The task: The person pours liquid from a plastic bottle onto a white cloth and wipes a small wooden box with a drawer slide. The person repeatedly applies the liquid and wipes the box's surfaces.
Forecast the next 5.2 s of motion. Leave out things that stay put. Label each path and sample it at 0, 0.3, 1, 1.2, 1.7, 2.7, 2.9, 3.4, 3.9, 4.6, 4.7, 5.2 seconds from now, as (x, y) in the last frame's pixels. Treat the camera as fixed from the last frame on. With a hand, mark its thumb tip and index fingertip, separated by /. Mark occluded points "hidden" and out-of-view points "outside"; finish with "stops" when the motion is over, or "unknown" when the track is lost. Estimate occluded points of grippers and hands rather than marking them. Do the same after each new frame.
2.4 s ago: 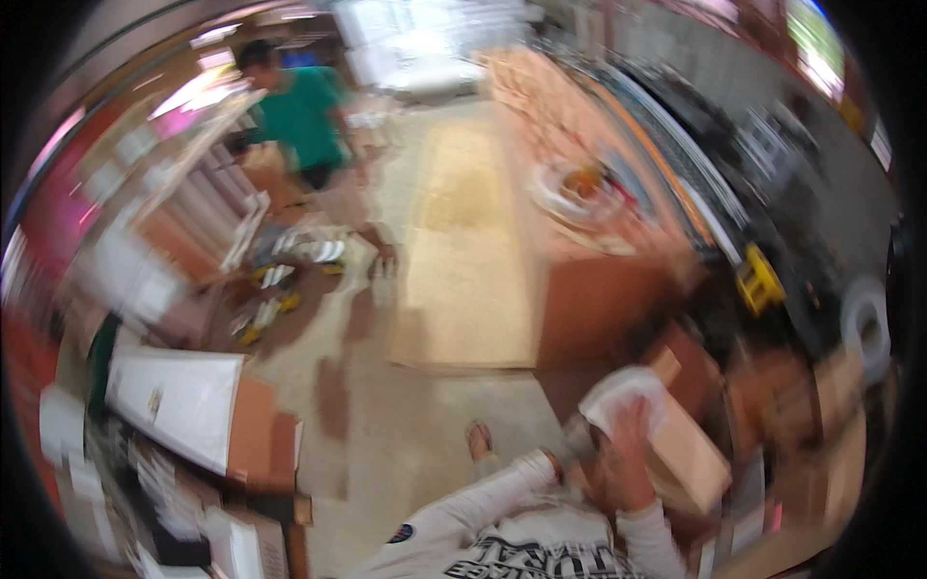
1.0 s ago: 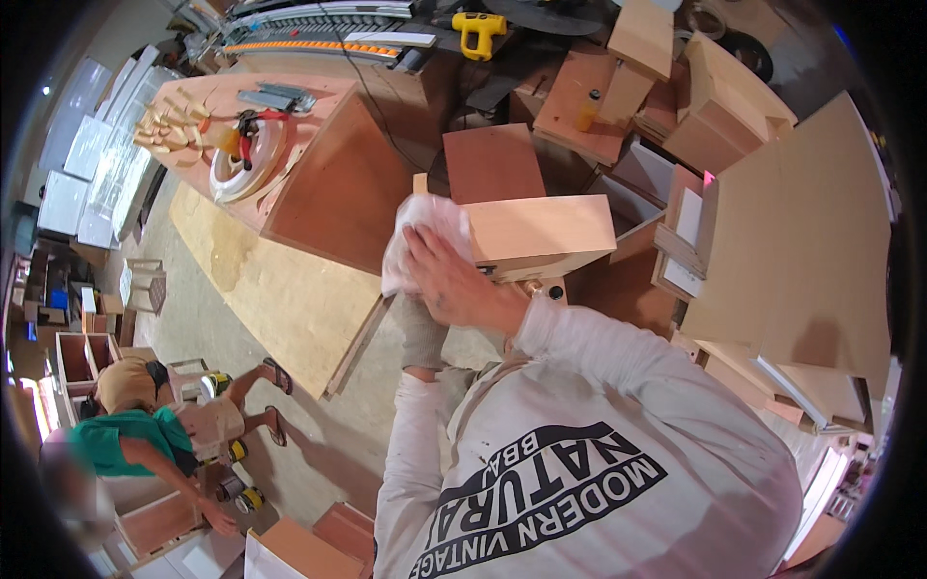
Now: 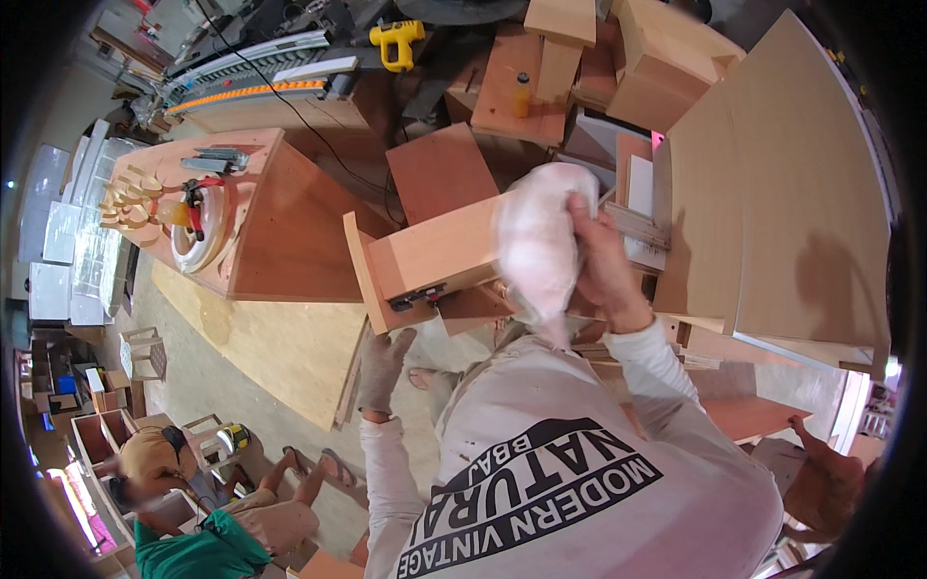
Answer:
small wooden drawer box: (449, 258) (449, 258) (460, 222) (463, 227) (455, 205) (449, 273) (450, 275) (459, 233) (454, 235) (434, 227) stops
white cloth: (542, 243) (579, 345) (553, 278) (564, 261) (551, 238) (540, 246) (540, 235) (542, 270) (545, 257) (591, 268) (589, 250) (501, 204)
left hand: (407, 328)/(399, 323) (383, 327)/(374, 308) (391, 228)/(399, 227) (390, 237)/(397, 235) (391, 246)/(398, 246) (375, 309)/(384, 309) (381, 301)/(391, 302) (382, 264)/(392, 266) (387, 261)/(398, 263) (329, 214)/(341, 198) (335, 223)/(336, 200) (329, 279)/(339, 275)
right hand: (569, 199)/(537, 216) (569, 287)/(557, 300) (558, 220)/(561, 216) (575, 193)/(566, 197) (545, 194)/(532, 198) (527, 229)/(514, 239) (533, 223)/(519, 232) (538, 198)/(525, 207) (542, 188)/(529, 195) (603, 210)/(589, 221) (619, 207)/(599, 219) (547, 162)/(557, 167)

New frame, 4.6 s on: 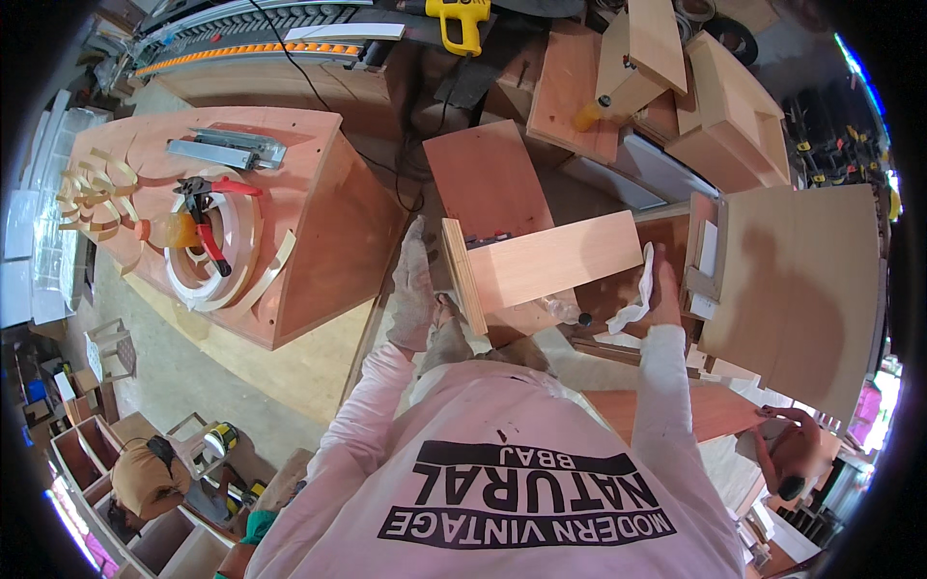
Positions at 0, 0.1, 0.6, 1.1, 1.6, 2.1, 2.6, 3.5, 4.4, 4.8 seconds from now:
white cloth: (636, 294) (638, 280) (589, 242) (585, 249) stops
left hand: (419, 249)/(422, 222) (427, 259)/(419, 226) (397, 312)/(398, 302) outside unknown
right hand: (655, 246)/(637, 250) (671, 249)/(648, 252) (647, 219)/(646, 219) outside outside outside (171, 379)/(164, 366) (188, 302)/(197, 296) (70, 272)/(73, 268) (51, 259)/(55, 255)

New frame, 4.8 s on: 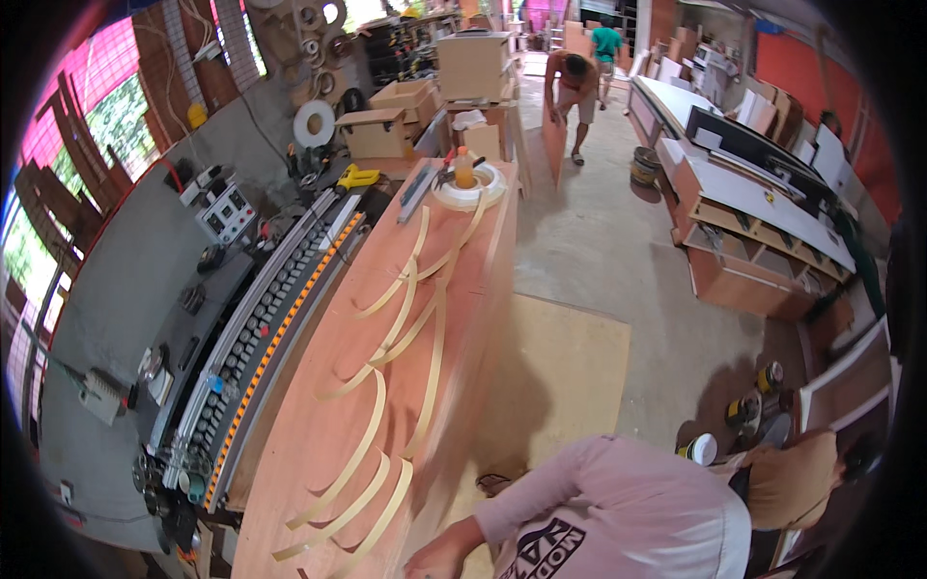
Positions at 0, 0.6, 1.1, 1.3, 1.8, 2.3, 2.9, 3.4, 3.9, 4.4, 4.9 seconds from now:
short wood-coloured edge banding strip: (483, 163) (483, 163) (483, 163) (483, 163) (480, 168) (523, 147) (494, 132) (471, 139) stops
left hand: (444, 494)/(452, 495) (507, 422)/(511, 428) (538, 338)/(537, 346) (532, 341)/(526, 349) (549, 219)/(546, 227) (512, 140)/(506, 140) (490, 129)/(486, 135) (470, 143)/(463, 145) stops
right hand: outside (573, 375)/(555, 366) (640, 163)/(638, 150) (547, 167)/(543, 163) (508, 180)/(502, 177) (540, 142)/(536, 145) (506, 130)/(498, 126) (478, 133)/(470, 131) stops

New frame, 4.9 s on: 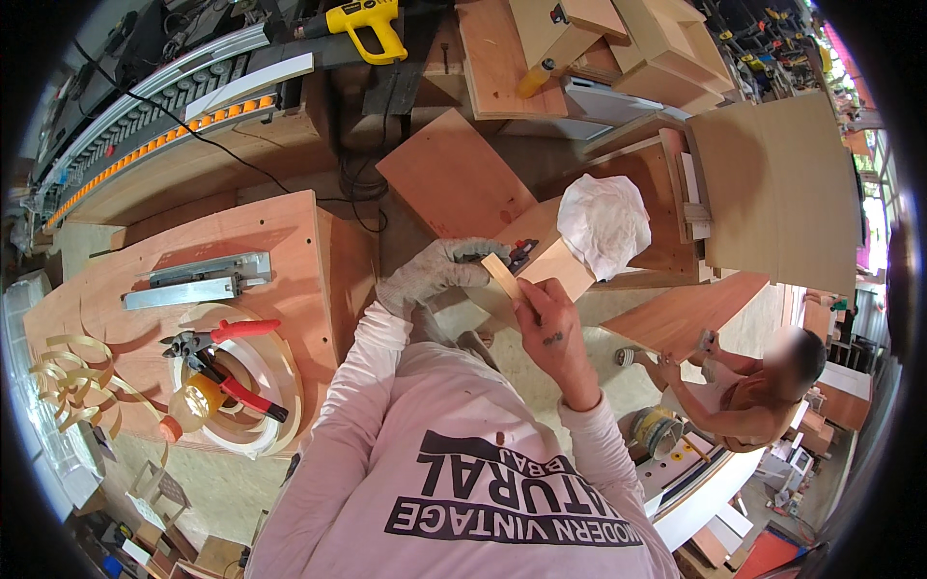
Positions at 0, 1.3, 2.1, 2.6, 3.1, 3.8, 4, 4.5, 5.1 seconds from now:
short wood-coloured edge banding strip: (504, 278) (507, 280) (510, 284) (537, 306) (539, 314) (543, 314) (544, 307) (551, 304) (558, 320)
left hand: (488, 279)/(502, 252) (492, 279)/(503, 260) (492, 277)/(502, 260) (491, 279)/(497, 244) (464, 276)/(491, 252) (449, 284)/(482, 253) (449, 279)/(483, 250) (452, 281)/(488, 259) (470, 296)/(503, 287)
right hand: (521, 304)/(520, 281) (518, 309)/(522, 290) (520, 315)/(525, 293) (541, 350)/(549, 328) (540, 356)/(551, 335) (531, 375)/(546, 346) stops

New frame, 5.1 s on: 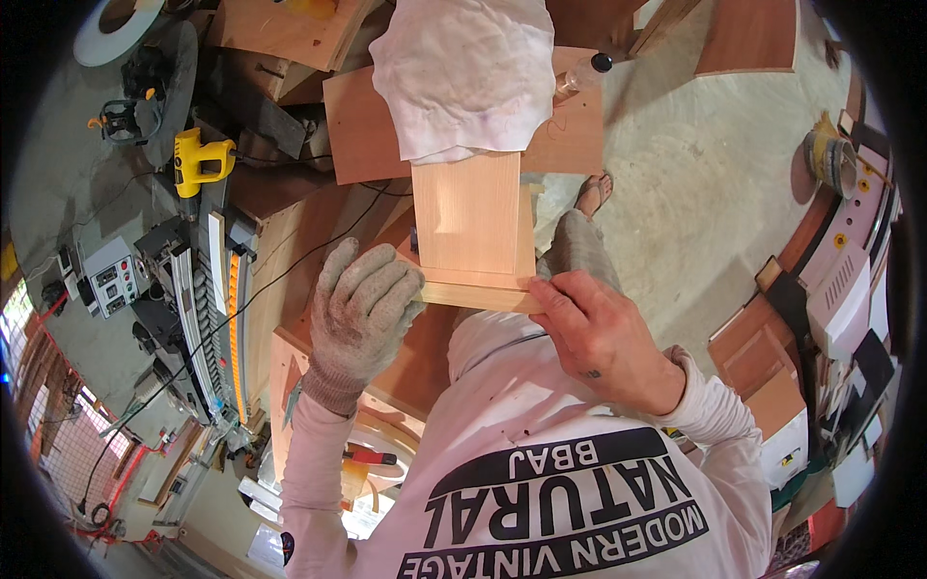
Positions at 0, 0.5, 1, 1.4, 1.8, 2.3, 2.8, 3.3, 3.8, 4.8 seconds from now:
short wood-coloured edge banding strip: (475, 297) (486, 296) (499, 296) (499, 297) (500, 293) (497, 293) (431, 285) (395, 278) (430, 279) (486, 279)
left hand: (412, 304)/(416, 281) (444, 311)/(448, 291) (469, 311)/(477, 289) (468, 311)/(478, 292) (467, 308)/(477, 295) (471, 312)/(480, 297) (404, 298)/(380, 254) (399, 291)/(385, 249) (404, 292)/(397, 261) (403, 284)/(398, 259)
right hand: (546, 325)/(539, 284) (551, 321)/(540, 282) (551, 319)/(540, 283) (548, 320)/(540, 285) (552, 320)/(541, 282) (535, 323)/(524, 284) (465, 312)/(446, 277) (423, 303)/(392, 269) (452, 300)/(436, 273) (535, 226)/(513, 206)

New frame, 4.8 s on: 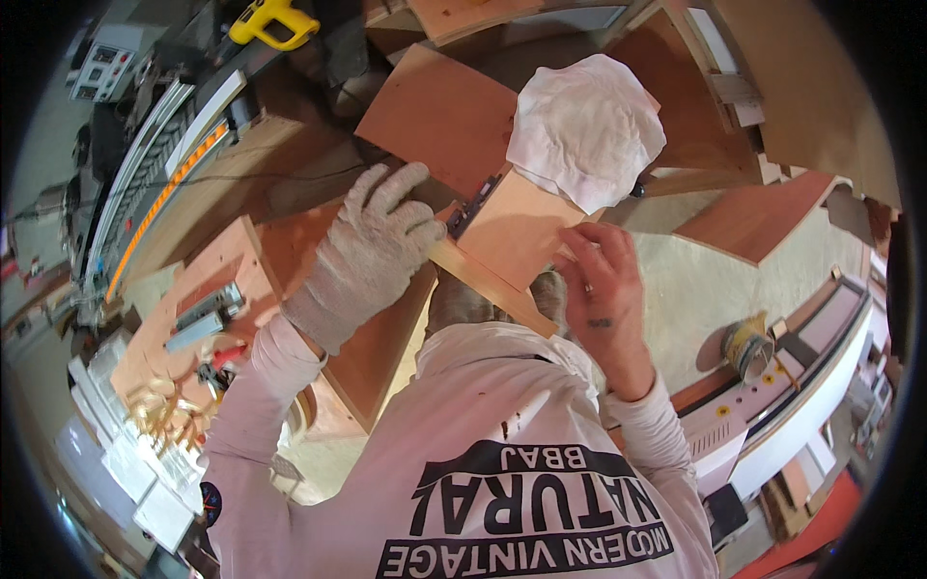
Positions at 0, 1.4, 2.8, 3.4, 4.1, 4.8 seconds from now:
small wooden drawer box: (519, 229) (519, 229) (520, 209) (529, 225) (534, 208) (552, 151)
white cloth: (585, 133) (585, 133) (585, 133) (585, 133) (562, 115) (482, 288)
short wood-coloured edge banding strip: (491, 287) (444, 253) (425, 237) (433, 235) (420, 223) (403, 183)
left hand: (415, 250)/(431, 226) (477, 288)/(466, 268) (466, 249)/(450, 262) (466, 240)/(457, 262) (434, 216)/(440, 236) (396, 211)/(418, 188)
right hand: (562, 269)/(560, 247) (527, 285)/(511, 281) (473, 220)/(458, 218) (442, 186)/(416, 179) (587, 132)/(566, 104) (530, 280)/(500, 261)

